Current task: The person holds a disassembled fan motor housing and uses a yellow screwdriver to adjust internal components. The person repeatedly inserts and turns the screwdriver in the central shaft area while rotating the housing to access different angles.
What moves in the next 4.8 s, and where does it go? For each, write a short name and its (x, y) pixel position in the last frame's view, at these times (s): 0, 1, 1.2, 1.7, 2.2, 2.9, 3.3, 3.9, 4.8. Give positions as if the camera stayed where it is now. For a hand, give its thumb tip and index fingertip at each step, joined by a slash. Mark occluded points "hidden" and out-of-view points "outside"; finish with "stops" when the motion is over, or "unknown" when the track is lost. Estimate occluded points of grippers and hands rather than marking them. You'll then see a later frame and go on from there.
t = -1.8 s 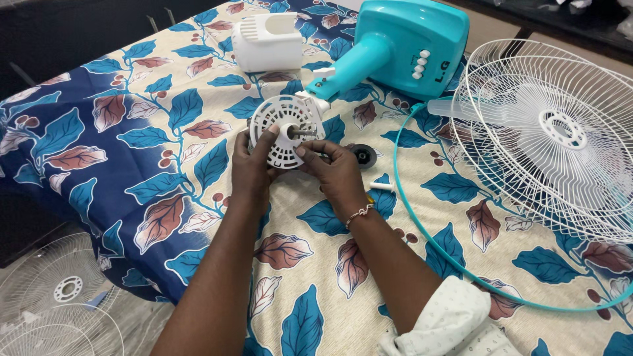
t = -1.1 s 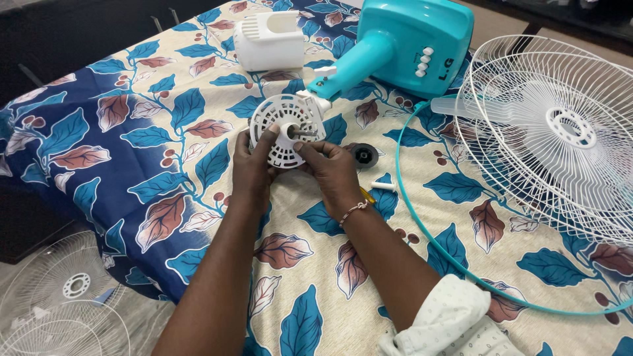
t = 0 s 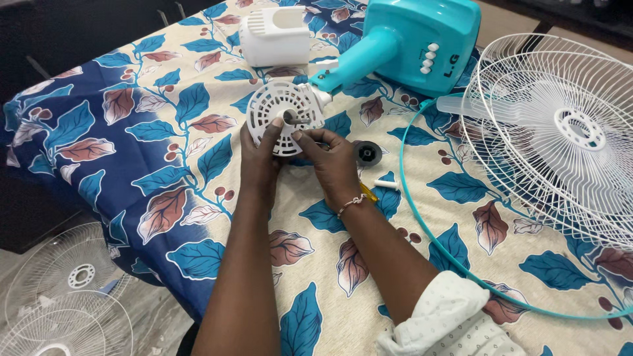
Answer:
teal fan base with neck: (415, 44) (410, 37) (413, 40) (408, 37) (413, 38) (403, 35) (404, 33) (407, 37) (398, 31)
left hand: (276, 124)/(266, 113) (295, 143)/(268, 126) (301, 144)/(260, 120) (295, 136)/(251, 110) (293, 135)/(268, 112) (287, 130)/(228, 99) (291, 130)/(235, 100) (289, 123)/(236, 99) (285, 125)/(235, 98)
right hand: (296, 136)/(298, 137) (299, 131)/(304, 127) (303, 128)/(307, 123) (296, 133)/(305, 125) (299, 132)/(301, 124) (298, 117)/(300, 108) (324, 107)/(310, 111) (277, 121)/(293, 108) (269, 116)/(283, 97)

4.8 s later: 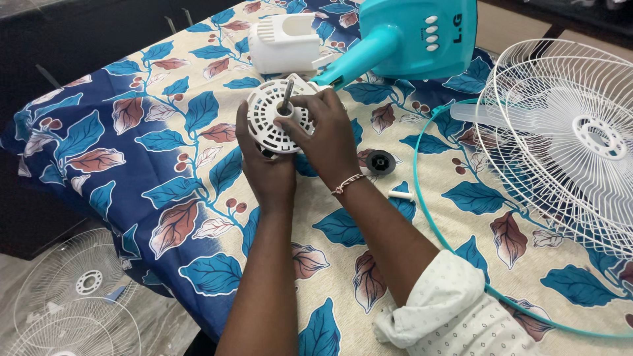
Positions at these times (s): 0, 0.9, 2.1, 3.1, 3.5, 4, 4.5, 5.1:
white round slotted fan motor housing: (283, 117) (285, 118) (284, 122) (279, 125) (279, 126) (284, 121) (284, 121) (291, 105)
teal fan base with neck: (411, 35) (418, 38) (429, 43) (419, 45) (421, 50) (421, 50) (425, 50) (433, 52)
left hand: (292, 131)/(242, 105) (299, 139)/(273, 109) (305, 145)/(275, 113) (290, 146)/(263, 115) (287, 147)/(266, 115) (312, 153)/(268, 114) (297, 130)/(254, 121) (304, 122)/(259, 103)
right hand: (277, 123)/(291, 103) (279, 125)/(297, 109) (416, 99)/(427, 80) (433, 68)/(473, 45) (295, 138)/(289, 91) (293, 140)/(288, 124) (297, 126)/(295, 116) (305, 114)/(306, 103)

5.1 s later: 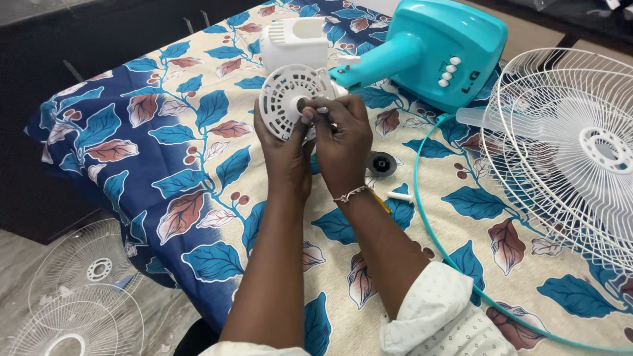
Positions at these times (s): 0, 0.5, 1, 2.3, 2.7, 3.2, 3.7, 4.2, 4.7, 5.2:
white round slotted fan motor housing: (296, 103) (283, 109) (286, 109) (286, 115) (287, 117) (286, 116) stops
left hand: (308, 120)/(265, 101) (291, 126)/(263, 100) (263, 117)/(270, 86) (274, 112)/(263, 93) (272, 110)/(263, 92) (268, 106)/(270, 90) (276, 111)/(268, 90) (274, 111)/(267, 93) stops
right hand: (308, 112)/(310, 102) (288, 125)/(295, 105) (279, 151)/(295, 100) (289, 132)/(294, 105) (290, 133)/(292, 106) (286, 133)/(292, 108) (286, 134)/(292, 107) (293, 161)/(292, 107) (292, 160)/(296, 105) (292, 158)/(299, 100)

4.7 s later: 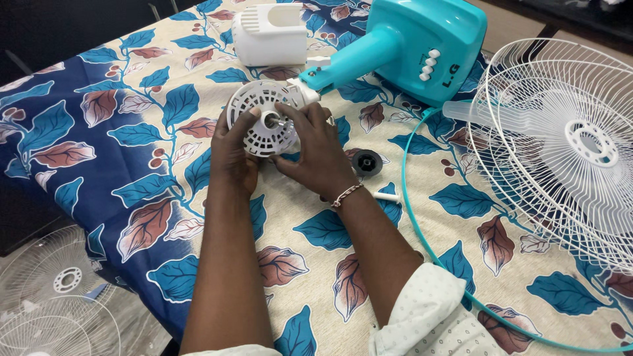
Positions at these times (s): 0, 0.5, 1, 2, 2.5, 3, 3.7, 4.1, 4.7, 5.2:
right hand: (277, 163)/(278, 105) (276, 161)/(282, 101) (278, 163)/(283, 102) (274, 161)/(281, 101) (288, 138)/(292, 105) stops

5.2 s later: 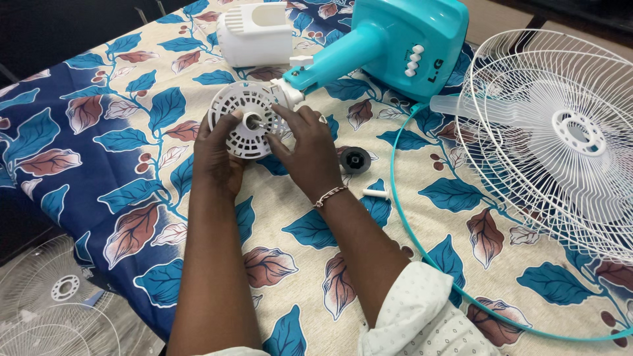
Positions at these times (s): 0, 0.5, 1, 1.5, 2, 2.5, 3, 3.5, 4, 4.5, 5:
right hand: (268, 140)/(273, 106) (279, 131)/(278, 105) (300, 107)/(298, 105) (269, 129)/(266, 123) (257, 142)/(260, 133) (256, 137)/(264, 134) (254, 140)/(261, 134) (256, 144)/(257, 133) (259, 140)/(266, 136) stops

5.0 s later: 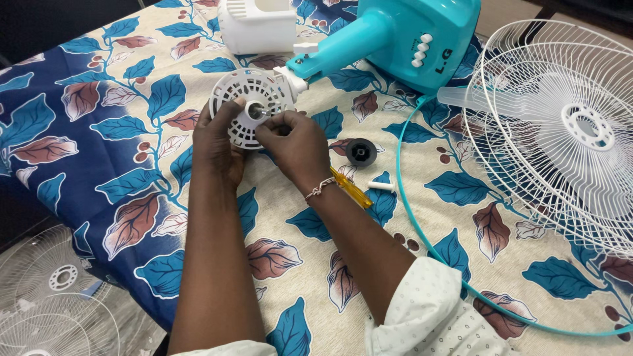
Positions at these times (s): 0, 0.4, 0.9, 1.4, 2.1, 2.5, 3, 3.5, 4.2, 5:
right hand: (257, 132)/(267, 132) (258, 131)/(264, 128) (259, 133)/(267, 130) (260, 140)/(266, 129) (259, 135)/(262, 129) (254, 137)/(252, 129) (253, 136)/(259, 133) (255, 133)/(259, 132) (268, 136)/(273, 131) (269, 134)/(275, 128)

